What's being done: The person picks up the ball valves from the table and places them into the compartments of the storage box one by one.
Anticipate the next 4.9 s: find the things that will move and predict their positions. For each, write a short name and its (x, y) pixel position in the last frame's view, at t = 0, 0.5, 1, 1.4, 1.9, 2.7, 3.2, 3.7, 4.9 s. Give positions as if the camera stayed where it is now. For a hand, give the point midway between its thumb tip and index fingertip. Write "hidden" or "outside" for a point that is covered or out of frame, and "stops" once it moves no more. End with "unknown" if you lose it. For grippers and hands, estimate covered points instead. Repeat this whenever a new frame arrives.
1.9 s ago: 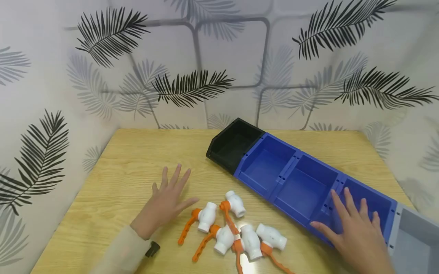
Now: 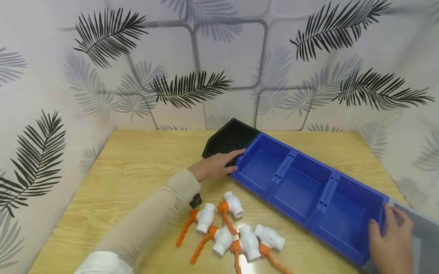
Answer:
black, blue and gray storage box: (300, 188) (291, 183) (272, 175) (256, 170) (241, 168) (233, 159) (232, 152) (234, 146) (234, 140)
left hand: (240, 158) (233, 156) (216, 156) (200, 158) (185, 162) (179, 161) (181, 153) (183, 148) (158, 120)
right hand: (371, 206) (358, 196) (333, 179) (313, 168) (294, 157) (282, 144) (280, 137) (279, 132) (282, 155)

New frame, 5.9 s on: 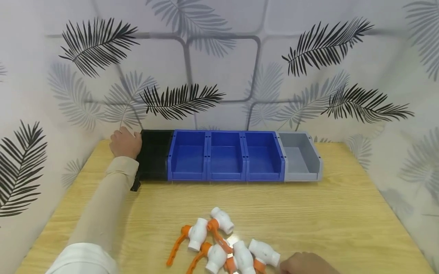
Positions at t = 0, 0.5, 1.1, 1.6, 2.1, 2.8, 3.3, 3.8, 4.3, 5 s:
white ball valve with orange handle: (263, 256) (263, 256) (263, 256) (266, 257) (266, 253) (266, 249) (266, 244) (268, 242) (279, 227) (303, 196)
right hand: (278, 273) outside outside (272, 270) (270, 270) (270, 263) (272, 254) (273, 250) (283, 236) (303, 207)

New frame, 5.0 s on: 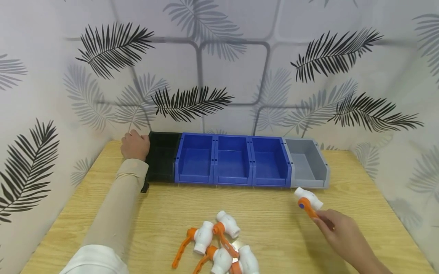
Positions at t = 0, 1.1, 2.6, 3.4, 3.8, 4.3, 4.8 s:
white ball valve with orange handle: (307, 202) (308, 161) (297, 159) stops
right hand: (307, 212) (304, 172) (293, 169) stops

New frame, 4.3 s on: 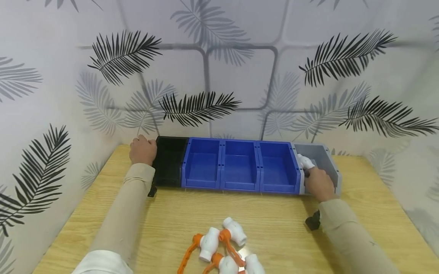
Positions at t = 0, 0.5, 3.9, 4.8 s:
white ball valve with orange handle: (253, 266) (253, 266) (255, 259) (258, 249)
right hand: (299, 174) (301, 175) outside (264, 264)

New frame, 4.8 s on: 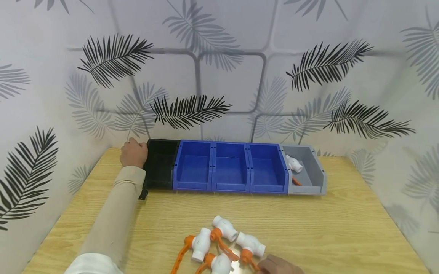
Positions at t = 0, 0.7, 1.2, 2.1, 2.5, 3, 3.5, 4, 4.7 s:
white ball valve with orange handle: (249, 248) (260, 233) (280, 198) (267, 171) (263, 167) (260, 166) (258, 162) stops
right hand: (254, 262) (263, 245) (279, 213) (267, 184) (262, 179) (259, 176) (258, 172) stops

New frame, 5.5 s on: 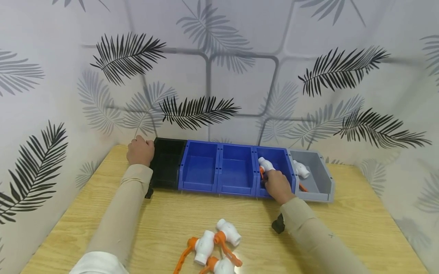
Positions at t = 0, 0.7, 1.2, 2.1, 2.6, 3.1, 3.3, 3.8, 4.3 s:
right hand: (261, 176) (261, 175) (266, 190) (251, 232) (233, 247) (230, 250) (230, 247) (235, 242) (238, 242)

